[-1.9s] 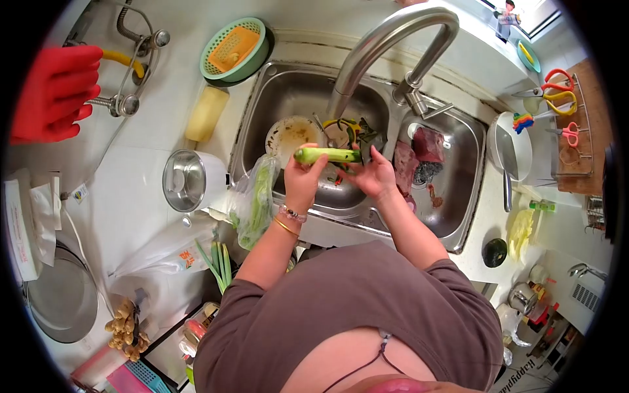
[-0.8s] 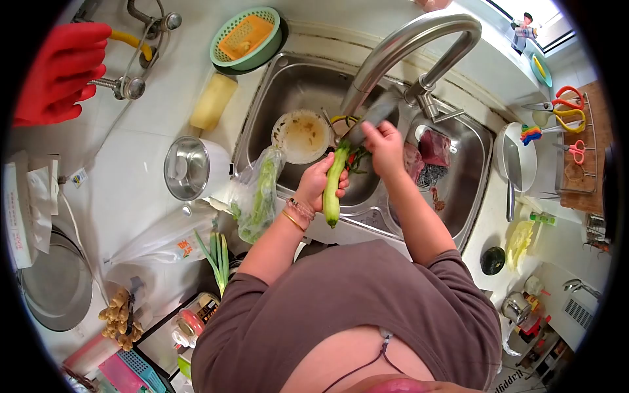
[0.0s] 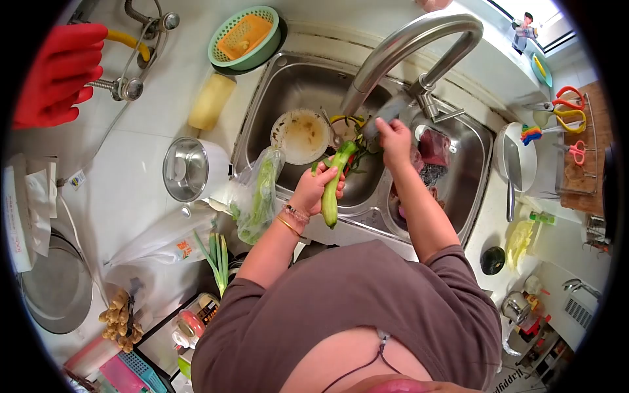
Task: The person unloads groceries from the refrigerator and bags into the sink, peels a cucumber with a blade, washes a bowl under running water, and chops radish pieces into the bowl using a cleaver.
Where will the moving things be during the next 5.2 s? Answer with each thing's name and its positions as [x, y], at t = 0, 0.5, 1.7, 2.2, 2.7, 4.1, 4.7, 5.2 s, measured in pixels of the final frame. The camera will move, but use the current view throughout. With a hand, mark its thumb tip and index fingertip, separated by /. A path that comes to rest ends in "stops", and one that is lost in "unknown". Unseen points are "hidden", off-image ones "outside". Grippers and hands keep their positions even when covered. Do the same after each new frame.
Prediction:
flat dark peeling blade: [386, 116] [394, 121] [379, 121] [360, 129] [368, 128] [365, 132] [395, 125] [372, 131]
left hand: [337, 169]/[340, 163] [340, 171]/[340, 155] [344, 179]/[348, 165] [344, 183]/[348, 170] [348, 187]/[350, 170] [348, 186]/[348, 167] [344, 185]/[346, 169] [331, 164]/[348, 169]
right hand: [375, 120]/[376, 127] [376, 124]/[376, 129] [377, 124]/[378, 127] [366, 127]/[364, 128] [367, 130]/[367, 133] [364, 136]/[365, 141] [383, 128]/[382, 129] [372, 132]/[370, 133]

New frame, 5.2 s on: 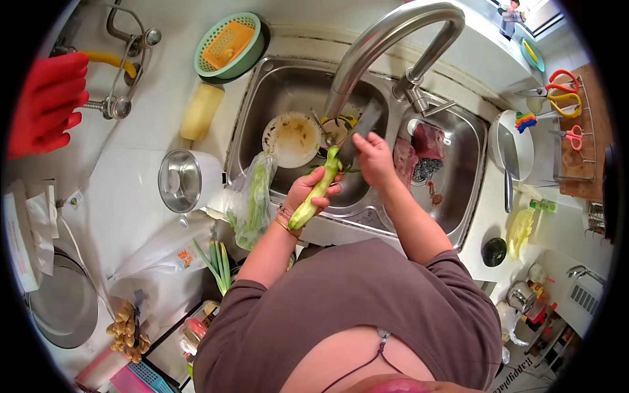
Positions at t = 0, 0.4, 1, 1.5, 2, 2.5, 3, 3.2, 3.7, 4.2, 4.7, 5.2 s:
peeled cucumber: [318, 191] [332, 192] [322, 192] [312, 188] [314, 180] [346, 123] [282, 155] [301, 152] [348, 133] [344, 139] [340, 144] [332, 134]
flat dark peeling blade: [360, 131] [354, 136] [382, 116] [355, 125] [400, 102] [414, 104] [291, 108] [317, 99] [377, 134] [437, 168] [486, 219] [482, 224]
left hand: [320, 167]/[338, 171] [325, 167]/[342, 162] [311, 154]/[334, 166] [309, 154]/[331, 154] [306, 143]/[327, 144] [347, 134]/[334, 93] [295, 133]/[287, 130] [314, 131]/[310, 132] [360, 147]/[342, 129] [332, 137]/[324, 132] [319, 116]/[335, 122] [327, 119]/[336, 119]
right hand: [359, 131]/[357, 133] [356, 135]/[352, 134] [375, 118]/[371, 120] [357, 125]/[355, 129] [399, 115]/[399, 111] [413, 129]/[412, 123] [301, 123]/[303, 116] [315, 110]/[308, 104] [380, 135]/[376, 121] [446, 195]/[443, 185] [482, 231]/[487, 229] [355, 151]/[360, 137]

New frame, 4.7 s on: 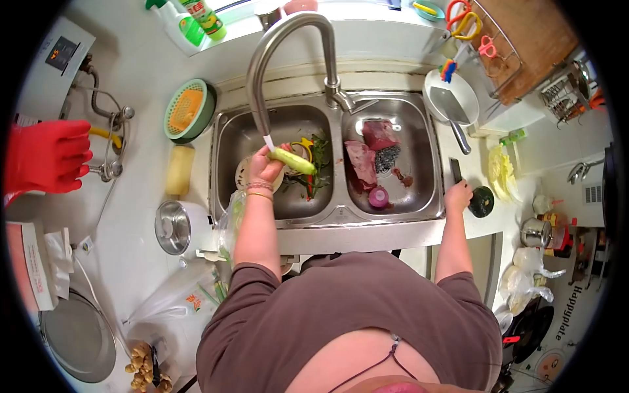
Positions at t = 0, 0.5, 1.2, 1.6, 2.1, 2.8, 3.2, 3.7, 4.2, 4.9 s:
peeled cucumber: [292, 160] [278, 151] [264, 143] [274, 145] [275, 169] [388, 152] [405, 177] [448, 128] [400, 131] [401, 139]
steel cleaver: [450, 109] [450, 109] [450, 109] [450, 109] [450, 109] [450, 109] [450, 109] [450, 109] [456, 112] [472, 176]
large white bowl: [451, 97] [451, 97] [451, 97] [451, 97] [451, 97] [451, 97] [451, 97] [451, 97] [451, 97] [431, 123]
left hand: [267, 143]/[282, 144] [270, 142]/[278, 139] [251, 119]/[249, 128] [253, 124]/[259, 127] [251, 143]/[255, 148] [267, 130]/[270, 137] [271, 138]/[276, 146] [269, 141]/[283, 151] [413, 118]/[409, 123] [414, 136]/[410, 133]
right hand: [456, 187]/[462, 183] [299, 157]/[300, 146] [266, 155]/[270, 147] [273, 151]/[282, 146] [281, 182]/[289, 170] [404, 177]/[402, 162] [412, 200]/[418, 188] [442, 146]/[443, 137] [455, 136]/[466, 129] [470, 226]/[480, 208]

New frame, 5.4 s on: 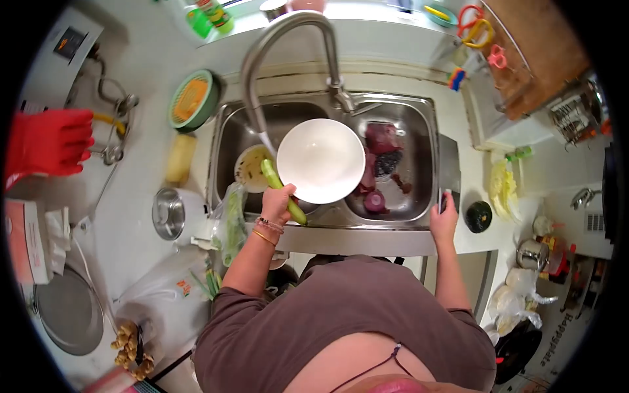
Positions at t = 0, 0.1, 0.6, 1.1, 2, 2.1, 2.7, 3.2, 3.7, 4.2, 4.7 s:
peeled cucumber: [282, 193] [262, 194] [240, 186] [240, 184] [245, 188] [246, 187] [240, 187] [247, 188] [242, 189] [248, 185] [231, 167]
steel cleaver: [448, 172] [449, 162] [450, 137] stops
large white bowl: [320, 161] [295, 158] [266, 150] [266, 150] [270, 156] [271, 155] [266, 157] [272, 157] [269, 160] [279, 161] [265, 153]
left hand: [295, 186]/[293, 184] [275, 186]/[273, 183] [249, 177]/[246, 173] [250, 177]/[246, 175] [253, 182]/[248, 176] [254, 183]/[249, 177] [248, 181]/[243, 179] [254, 183]/[249, 180] [251, 184]/[246, 181] [255, 181]/[251, 178] [240, 165]/[232, 161]
right hand: [436, 205]/[446, 193] [435, 193]/[445, 182] [431, 160]/[435, 150] [255, 160]/[255, 165] [270, 168]/[276, 164] [270, 166]/[270, 154] [269, 191]/[275, 188] [256, 166]/[259, 169] [272, 179]/[275, 180] [274, 166]/[278, 169] [283, 163]/[282, 161]

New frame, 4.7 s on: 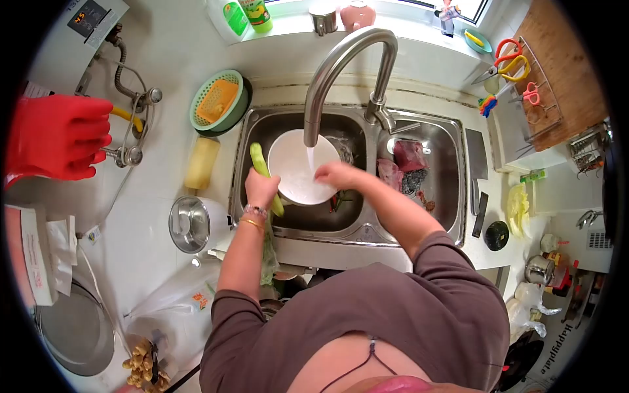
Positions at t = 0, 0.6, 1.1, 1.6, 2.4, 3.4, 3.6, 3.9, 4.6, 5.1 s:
peeled cucumber: [265, 179] [235, 120] [227, 144] [286, 178] [382, 233] [415, 243] [418, 233] [407, 223] [331, 195] [301, 197]
large white bowl: [304, 167] [257, 128] [271, 169] [391, 217] [435, 218] [462, 233] [464, 235] [453, 232] [374, 191] [346, 188]
clear plastic container: hidden hidden hidden [534, 316] [534, 316] [557, 321] [563, 302] [508, 242] [393, 148] [423, 180]
pile of white radish chunks: hidden hidden hidden [533, 316] [533, 316] [560, 321] [566, 303] [513, 246] [367, 200] [339, 194]
left hand: [276, 178]/[266, 172] [225, 130]/[225, 122] [224, 162]/[219, 147] [350, 214]/[337, 205] [399, 221]/[387, 223] [424, 241]/[421, 232] [424, 236]/[422, 229] [417, 227]/[415, 216] [340, 194]/[332, 187] [312, 198]/[308, 190]
right hand: [322, 178]/[320, 176] [406, 129]/[408, 124] [434, 198]/[432, 191] [506, 326]/[506, 326] [517, 326]/[514, 326] [550, 336]/[550, 333] [563, 322]/[561, 319] [536, 258]/[535, 256] [407, 169]/[410, 150] [452, 175]/[453, 170]

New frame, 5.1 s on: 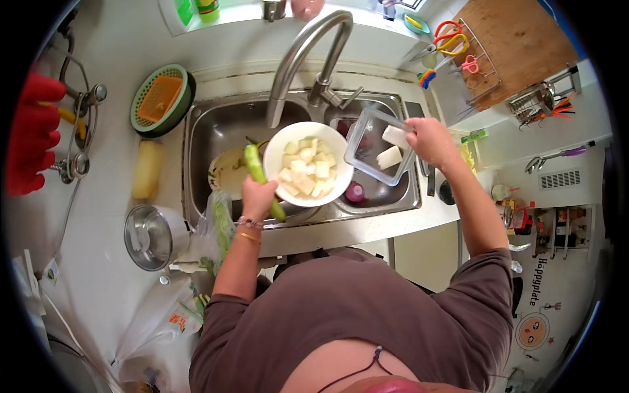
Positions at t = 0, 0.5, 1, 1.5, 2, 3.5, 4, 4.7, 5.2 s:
peeled cucumber: [262, 183] [262, 197] [285, 215] [282, 219] [289, 214] [280, 229] [257, 251] [250, 253] [248, 242]
large white bowl: [309, 164] [305, 172] [325, 193] [333, 193] stops
clear plastic container: [381, 145] [394, 152] [402, 162] [376, 171] [320, 189] [307, 204] [287, 226] [276, 245] [274, 241]
pile of white radish chunks: [308, 168] [321, 171] [348, 187] [344, 200] stops
large white radish piece: [396, 137] [406, 155] [412, 169] [389, 172] [337, 182] [351, 200] [354, 186] hidden hidden
large white radish piece: [389, 157] [395, 163] [398, 170] [376, 182] [328, 202] [326, 197] [304, 218] [294, 242] hidden
left hand: [274, 181]/[269, 174] [274, 194]/[265, 185] [297, 214]/[287, 204] [304, 211]/[291, 208] [307, 203]/[296, 201] [298, 215]/[283, 218] [273, 242]/[260, 235] [262, 248]/[253, 241] [255, 245]/[245, 243]
right hand: [411, 135]/[410, 131] [420, 160]/[412, 154] [422, 175]/[417, 169] [403, 179]/[396, 169] [350, 192]/[349, 173] [361, 197]/[340, 184] [359, 181]/[346, 174] [322, 224]/[320, 214] [286, 251]/[286, 249]

